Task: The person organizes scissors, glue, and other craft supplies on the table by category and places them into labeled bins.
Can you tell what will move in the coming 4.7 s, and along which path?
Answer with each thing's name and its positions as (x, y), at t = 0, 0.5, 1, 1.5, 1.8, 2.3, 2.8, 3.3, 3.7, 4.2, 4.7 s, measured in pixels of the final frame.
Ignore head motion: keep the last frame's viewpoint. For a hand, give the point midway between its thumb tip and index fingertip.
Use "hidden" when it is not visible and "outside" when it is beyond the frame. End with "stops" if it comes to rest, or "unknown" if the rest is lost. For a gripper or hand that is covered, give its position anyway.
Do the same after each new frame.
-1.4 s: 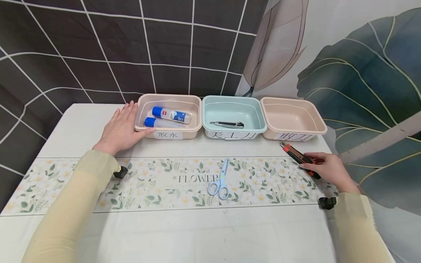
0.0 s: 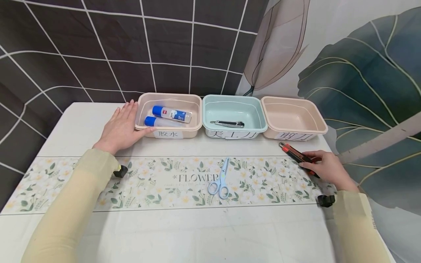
red and black utility knife: (301, 160) (297, 158) (293, 155) (288, 153) (286, 152) (275, 152) (270, 151) (263, 148) (258, 143) (253, 133) (251, 119)
right hand: (306, 159) (303, 158) (297, 157) (293, 157) (290, 156) (282, 156) (275, 155) (268, 151) (263, 146) (259, 137) (258, 123)

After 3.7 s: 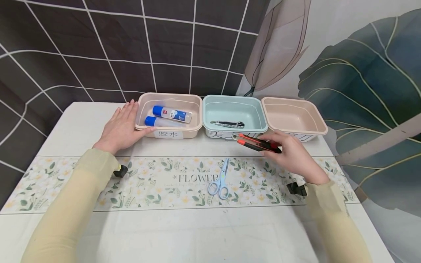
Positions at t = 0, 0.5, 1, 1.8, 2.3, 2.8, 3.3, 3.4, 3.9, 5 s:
red and black utility knife: (258, 144) (253, 134) (252, 120) (233, 108) (231, 119) stops
right hand: (263, 147) (259, 137) (258, 123) (240, 110) (237, 110) (239, 99) (240, 111) (241, 115) (241, 140) (226, 189)

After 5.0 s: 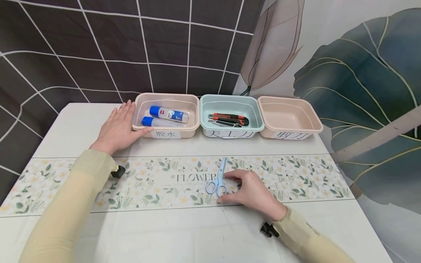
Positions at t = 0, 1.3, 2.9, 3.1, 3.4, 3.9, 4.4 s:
light blue scissors: (219, 180) (226, 180) (236, 171) (238, 169) (243, 158) (272, 118) (300, 93)
right hand: (223, 188) (221, 190) (248, 178) (248, 175) (255, 163) (285, 127) (311, 103)

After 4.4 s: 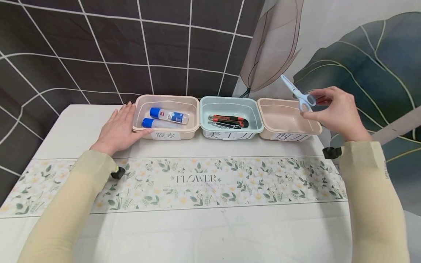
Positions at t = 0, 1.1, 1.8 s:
light blue scissors: (299, 95) (283, 124) (283, 123)
right hand: (310, 104) (298, 115) (300, 91)

